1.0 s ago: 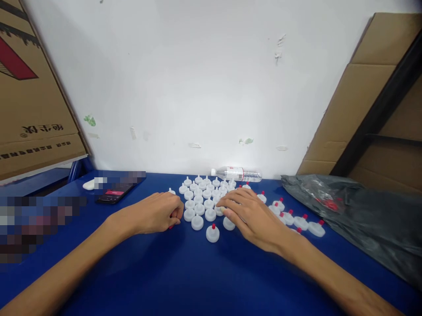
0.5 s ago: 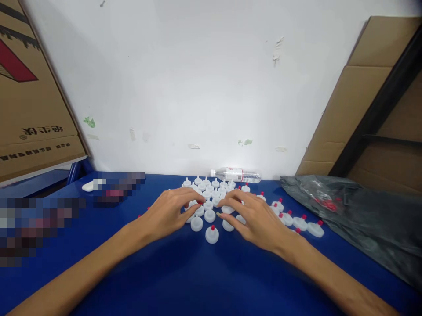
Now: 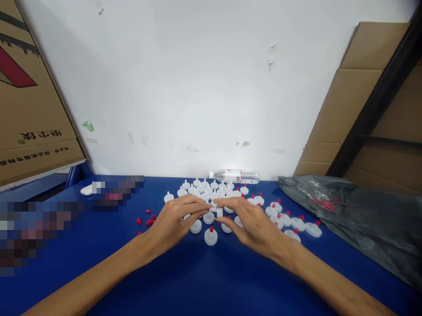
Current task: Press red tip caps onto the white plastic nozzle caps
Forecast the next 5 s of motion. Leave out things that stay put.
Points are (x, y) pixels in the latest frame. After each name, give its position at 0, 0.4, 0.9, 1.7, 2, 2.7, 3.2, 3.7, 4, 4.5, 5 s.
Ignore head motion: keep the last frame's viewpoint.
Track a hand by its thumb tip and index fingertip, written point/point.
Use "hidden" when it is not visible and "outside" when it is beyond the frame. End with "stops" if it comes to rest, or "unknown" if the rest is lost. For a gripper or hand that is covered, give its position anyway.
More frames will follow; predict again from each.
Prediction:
white nozzle cap: (208, 218) (208, 218) (208, 218) (208, 218) (220, 216) (212, 216) (212, 211) (212, 215) (212, 215) (212, 215) hidden
white nozzle cap with red tip: (210, 237) (210, 237) (210, 237) (210, 237) (210, 227) (210, 227) (210, 227) (210, 227) (210, 227) (210, 227) hidden
white nozzle cap: (196, 226) (196, 226) (196, 226) (196, 226) (196, 226) (196, 226) (196, 226) (196, 226) (196, 226) (197, 226) (214, 222)
red tip cap: (203, 208) (208, 210) (220, 197) hidden hidden hidden hidden hidden hidden hidden hidden
red tip cap: hidden hidden hidden hidden hidden (208, 214) (213, 201) (212, 208) (212, 208) (212, 208) hidden
red tip cap: hidden hidden hidden hidden hidden hidden hidden hidden hidden (200, 218) (208, 214)
left hand: (205, 212)/(213, 208) (205, 210)/(200, 224) (175, 214)/(176, 216) (188, 204)/(189, 206) (202, 207)/(204, 209) (205, 215)/(203, 225) (170, 226)/(173, 221) (185, 211)/(188, 213) (198, 215)/(202, 220) (198, 220)/(205, 224) (207, 214)/(209, 216)
right hand: (221, 220)/(215, 204) (223, 218)/(217, 222) (220, 213)/(216, 208) (214, 231)/(204, 220) (217, 222)/(212, 217) (226, 224)/(214, 232) (215, 220)/(206, 208) (224, 207)/(215, 207) (226, 208)/(218, 210) (224, 210)/(219, 212) (210, 228)/(209, 219)

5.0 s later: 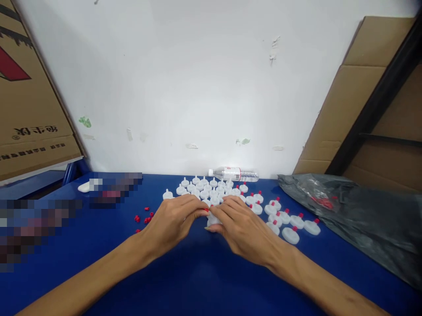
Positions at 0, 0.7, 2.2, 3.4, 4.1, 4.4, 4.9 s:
white nozzle cap: (213, 219) (209, 226) (200, 249) stops
white nozzle cap: hidden hidden (210, 197) (224, 186) hidden hidden hidden
white nozzle cap: hidden hidden hidden hidden hidden (220, 196) (213, 200)
red tip cap: (207, 212) hidden (200, 241) stops
red tip cap: hidden hidden (195, 193) (224, 176) hidden hidden hidden
left hand: (206, 211)/(208, 213) (204, 219)/(201, 228) (196, 193)/(196, 195) (171, 218)/(171, 215) (176, 205)/(179, 207) (185, 200)/(191, 199) (198, 201)/(198, 200)
right hand: (210, 226)/(208, 216) (204, 233)/(203, 227) (210, 204)/(201, 192) (227, 185)/(221, 186) (228, 191)/(224, 192) (223, 198)/(216, 197) (213, 209)/(204, 197)

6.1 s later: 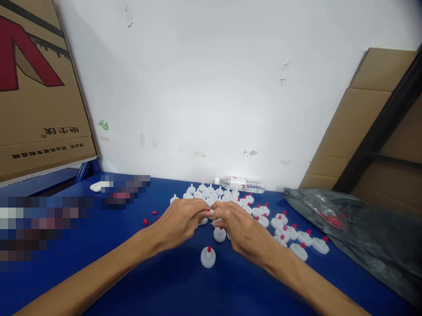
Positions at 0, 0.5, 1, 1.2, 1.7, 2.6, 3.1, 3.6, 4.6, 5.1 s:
white nozzle cap: (215, 213) (228, 199) hidden hidden hidden hidden hidden hidden hidden hidden
white nozzle cap: hidden hidden hidden hidden hidden hidden (212, 214) (218, 209) (214, 207) (215, 204)
red tip cap: (211, 212) (230, 191) hidden hidden hidden hidden hidden hidden hidden hidden
left hand: (208, 211)/(207, 223) (176, 222)/(175, 219) (187, 204)/(187, 207) (199, 202)/(201, 200) (209, 211)/(214, 209) (186, 203)/(186, 207) (174, 215)/(175, 219) (194, 202)/(195, 203) (207, 207)/(209, 213) (185, 219)/(185, 219)
right hand: (222, 220)/(211, 221) (230, 202)/(223, 198) (227, 209)/(218, 211) (222, 214)/(219, 207) (220, 219)/(214, 203) (220, 207)/(214, 202) (222, 212)/(213, 209) (215, 216)/(212, 207) (219, 214)/(215, 215) (218, 210)/(210, 208)

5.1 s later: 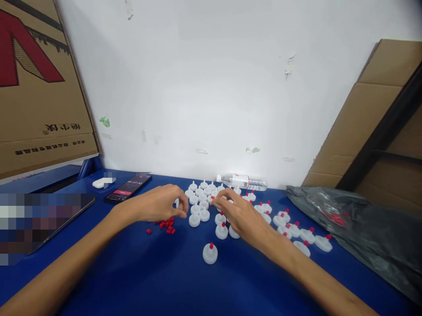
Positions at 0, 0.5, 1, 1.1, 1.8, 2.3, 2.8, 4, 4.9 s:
white nozzle cap: (194, 220) (194, 220) (194, 220) (194, 220) (196, 218) (209, 216) (213, 220) (196, 236) (196, 236)
red tip cap: hidden hidden hidden hidden (195, 210) hidden hidden (197, 229) (197, 229)
left hand: (187, 216)/(186, 215) (175, 232)/(175, 232) (196, 204)/(201, 208) (196, 206)/(201, 211) (196, 213)/(197, 217) (209, 208)/(204, 218) (210, 213)/(199, 226) (175, 223)/(174, 228) (209, 201)/(212, 202)
right hand: (219, 207)/(211, 205) (215, 213)/(208, 206) (217, 214)/(209, 211) (217, 215)/(209, 212) (213, 219)/(208, 210) (210, 220)/(208, 216) (217, 225)/(205, 223) (214, 215)/(210, 212) (217, 213)/(214, 199)

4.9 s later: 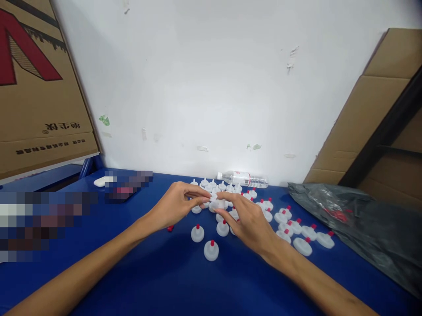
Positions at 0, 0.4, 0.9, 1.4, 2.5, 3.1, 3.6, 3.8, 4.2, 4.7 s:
white nozzle cap: (218, 205) (214, 205) (237, 183) (232, 188) hidden hidden hidden hidden hidden hidden
white nozzle cap: hidden hidden (211, 207) (208, 218) stops
white nozzle cap: hidden hidden hidden hidden (214, 194) (209, 197) (210, 197) (207, 197) (217, 190) (230, 179)
red tip cap: hidden hidden hidden hidden hidden (197, 198) hidden hidden hidden (224, 181)
left hand: (210, 199)/(212, 200) (210, 200)/(211, 213) (205, 205)/(207, 207) (200, 199)/(204, 201) (184, 225)/(181, 228) (201, 198)/(200, 201) (205, 196)/(202, 199) (206, 199)/(202, 204) (213, 202)/(205, 207) (202, 186)/(199, 189)
right hand: (218, 211)/(215, 197) (218, 213)/(216, 210) (237, 182)/(234, 182) (229, 182)/(232, 190) (213, 201)/(207, 187) (206, 203)/(203, 196) (208, 202)/(204, 197) (219, 199)/(204, 199) (208, 201)/(200, 199) (220, 183)/(215, 170)

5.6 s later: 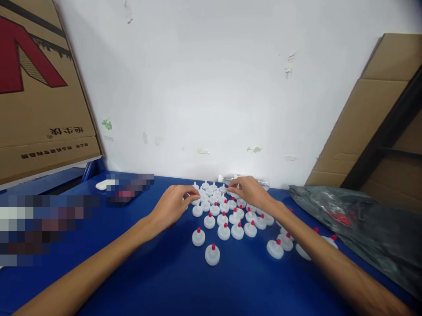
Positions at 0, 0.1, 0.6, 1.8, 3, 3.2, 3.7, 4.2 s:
white nozzle cap: (197, 211) (197, 211) (197, 211) (205, 193) (197, 217) stops
white nozzle cap: hidden hidden hidden hidden hidden (205, 205) (212, 199) (210, 191)
left hand: (200, 195)/(201, 201) (200, 197)/(200, 203) (201, 203)/(202, 207) (203, 197)/(207, 195) (179, 221)/(174, 222) (179, 218)/(174, 222) (193, 191)/(197, 192) (201, 191)/(203, 192)
right hand: (227, 189)/(229, 192) (227, 189)/(229, 193) (228, 189)/(228, 192) (201, 200)/(193, 187) (193, 210)/(196, 213) (199, 202)/(202, 210) (202, 203)/(204, 200) (209, 199)/(207, 198)

